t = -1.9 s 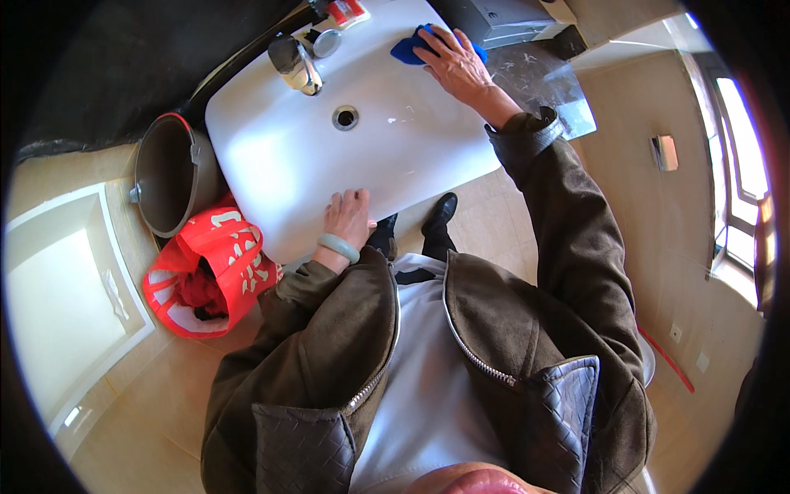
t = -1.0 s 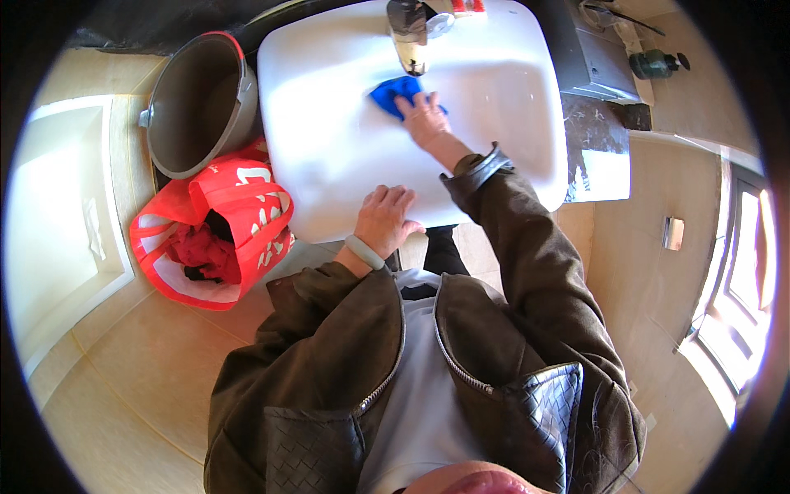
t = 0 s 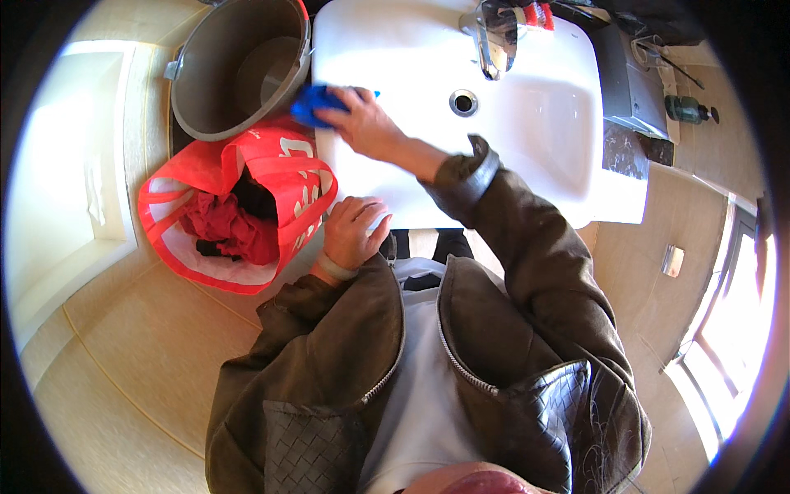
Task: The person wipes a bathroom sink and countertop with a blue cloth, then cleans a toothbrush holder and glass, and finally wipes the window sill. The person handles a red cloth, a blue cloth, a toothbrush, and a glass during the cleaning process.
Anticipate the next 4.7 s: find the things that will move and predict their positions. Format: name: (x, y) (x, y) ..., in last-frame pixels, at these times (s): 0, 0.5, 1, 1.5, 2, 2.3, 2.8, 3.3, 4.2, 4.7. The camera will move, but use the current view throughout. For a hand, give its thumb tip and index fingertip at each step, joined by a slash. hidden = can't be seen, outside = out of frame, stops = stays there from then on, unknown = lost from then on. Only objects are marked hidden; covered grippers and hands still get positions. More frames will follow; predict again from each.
blue cloth: (321, 106) (369, 194) (557, 189) (571, 122) (562, 89) (555, 43) (573, 130) (612, 78) (628, 148) (627, 162)
left hand: (386, 219)/(383, 207) (415, 239)/(395, 247) (469, 232)/(474, 217) (515, 229)/(541, 186) (505, 232)/(538, 186) (504, 237)/(530, 189) (548, 189)/(551, 166) (581, 140)/(585, 97) (562, 131)/(567, 108) (567, 166)/(571, 137)
right hand: (337, 127)/(314, 118) (380, 222)/(364, 211) (548, 213)/(554, 191) (564, 138)/(569, 119) (557, 105)/(558, 82) (550, 58)/(552, 35) (575, 149)/(578, 130) (607, 86)/(613, 72) (620, 155)/(627, 145) (616, 172)/(622, 162)

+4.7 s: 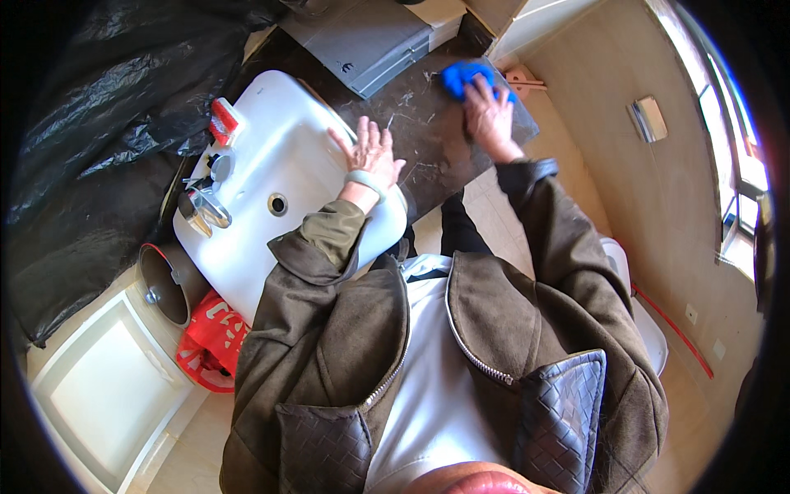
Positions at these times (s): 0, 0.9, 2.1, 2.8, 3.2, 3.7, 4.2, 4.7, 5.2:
blue cloth: (472, 82) (435, 136) (425, 179) (414, 115) (412, 118) (478, 108) (512, 106) (480, 98) (505, 38)
left hand: (398, 161)/(385, 130) (402, 176)/(393, 162) (405, 169)/(393, 166) (407, 176)/(394, 175) (409, 173)/(395, 175) (409, 167)/(396, 172) (409, 165)/(397, 167) (400, 179)/(403, 145) (495, 99)/(481, 65)
right hand: (470, 104)/(464, 87) (440, 167)/(427, 145) (417, 209)/(411, 188) (429, 138)/(410, 124) (422, 142)/(402, 125) (475, 134)/(469, 110) (511, 131)/(507, 110) (482, 122)/(473, 101) (519, 27)/(510, 31)

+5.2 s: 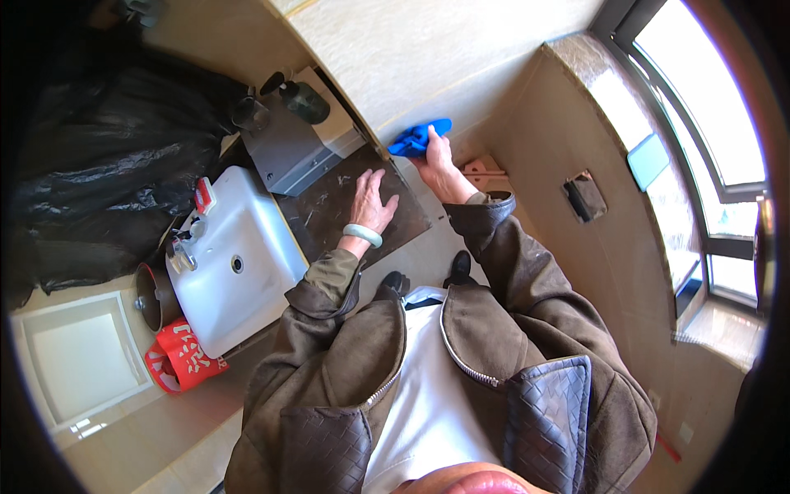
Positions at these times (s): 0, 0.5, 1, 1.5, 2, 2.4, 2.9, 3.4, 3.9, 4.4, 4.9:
blue cloth: (418, 137) outside outside (386, 18) (386, 14) hidden outside outside outside outside outside
left hand: (394, 198)/(381, 168) outside outside outside outside unknown
right hand: (428, 125)/(427, 128) (392, 5)/outside outside (408, 45)/(372, 31) (410, 45)/(367, 41) outside outside (372, 30)/outside (364, 31)/(312, 28) outside unknown

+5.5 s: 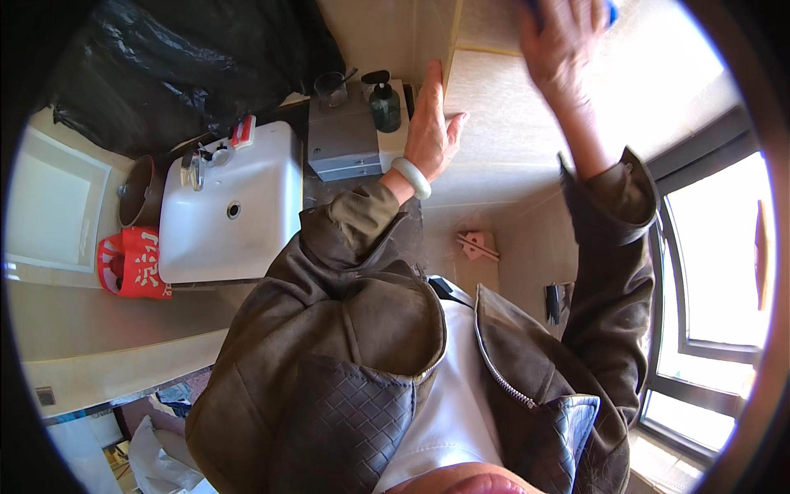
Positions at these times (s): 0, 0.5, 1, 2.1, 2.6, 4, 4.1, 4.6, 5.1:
blue cloth: (580, 12) (469, 81) (477, 54) (385, 127) (409, 192) (410, 135) (397, 153) (388, 168) (378, 146)
dark green pump bottle: (384, 104) (384, 104) (389, 103) (368, 108) (357, 142) (328, 123) (333, 118) (403, 107) (405, 108)
left hand: (462, 114)/(435, 63) (446, 156)/(432, 124) (403, 120)/(365, 91) (386, 152)/(387, 124) (357, 165)/(373, 123) (351, 152)/(338, 123) (354, 145)/(341, 115) (416, 138)/(410, 104) (356, 130)/(353, 119)
right hand: outside (466, 102)/(436, 80) (456, 81)/(438, 50) (394, 158)/(379, 130) (422, 157)/(399, 158) (398, 142)/(398, 125) (374, 159)/(369, 140) (364, 181)/(360, 166) (346, 149)/(347, 135)

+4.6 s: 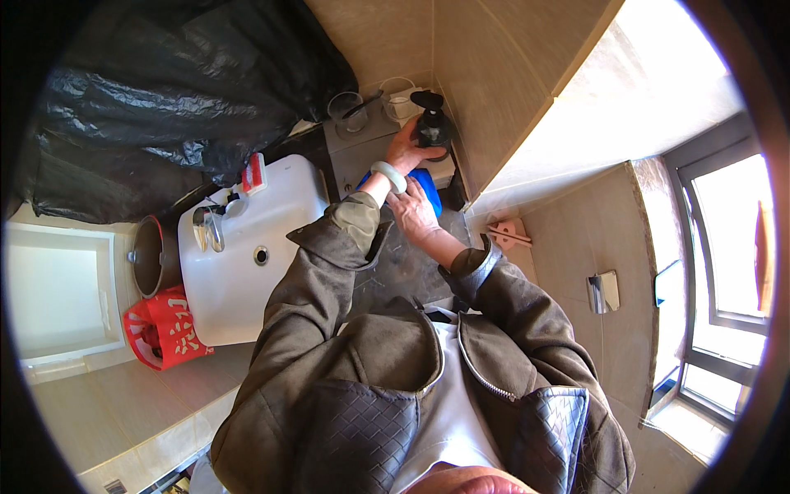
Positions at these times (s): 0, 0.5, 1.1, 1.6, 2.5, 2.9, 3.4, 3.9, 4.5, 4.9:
blue cloth: (417, 189) (401, 165) (387, 172) (395, 170) (429, 238) (435, 206) (419, 247) (428, 212) (429, 214) (412, 223)
clear glass tumbler: (347, 111) (347, 111) (349, 111) (342, 143) (403, 243) (409, 244) (424, 281) (420, 251) (407, 247) (375, 231)
black toothbrush: (363, 104) (363, 104) (363, 106) (332, 145) (369, 235) (383, 237) (402, 284) (440, 273) (437, 270) (387, 193)
left hand: (443, 154)/(426, 114) (376, 155)/(369, 143) (372, 123)/(331, 97) (360, 155)/(330, 125) (411, 260)/(404, 197) (421, 262)/(406, 199) (425, 294)/(417, 199) (427, 258)/(391, 178) (425, 261)/(398, 188) (394, 228)/(378, 186)
right hand: (395, 207)/(387, 192) (368, 176)/(364, 159) (383, 192)/(372, 176) (390, 176)/(389, 159) (421, 198)/(401, 204) (436, 213)/(435, 191) (423, 255)/(413, 228) (425, 221)/(438, 201) (418, 216)/(419, 192) (404, 234)/(408, 198)

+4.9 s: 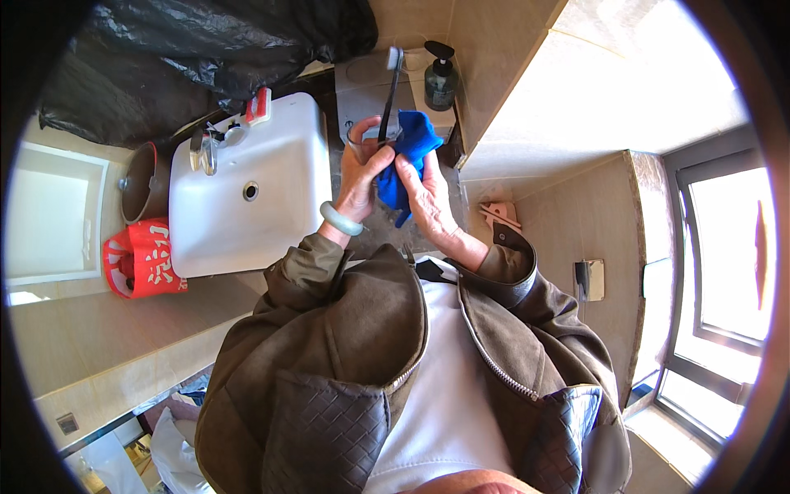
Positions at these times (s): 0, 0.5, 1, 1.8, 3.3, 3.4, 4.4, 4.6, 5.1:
blue cloth: (407, 154) (424, 153) (415, 134) (394, 147) (404, 149) (406, 150) (381, 155) (397, 134) (402, 179)
clear glass tumbler: (370, 142) (392, 158) (374, 132) (362, 140) (377, 156) (377, 157) (382, 183) (360, 152) (355, 152)
black toothbrush: (389, 99) (368, 117) (404, 109) (340, 163) (305, 112) (298, 113) (362, 220) (357, 187) (324, 114)
left hand: (390, 151)/(379, 117) (393, 193)/(388, 112) (399, 146)/(348, 109) (347, 142)/(349, 102) (315, 115)/(337, 108) (294, 111)/(318, 101) (354, 139)/(392, 157) (340, 124)/(359, 136) (354, 138)/(353, 122)
right hand: (398, 160)/(407, 133) (423, 140)/(395, 138) (398, 140)/(400, 123) (392, 126)/(382, 123) (395, 132)/(393, 129) (398, 132)/(395, 129) (383, 166)/(373, 129) (395, 137)/(410, 107) (387, 180)/(372, 142)

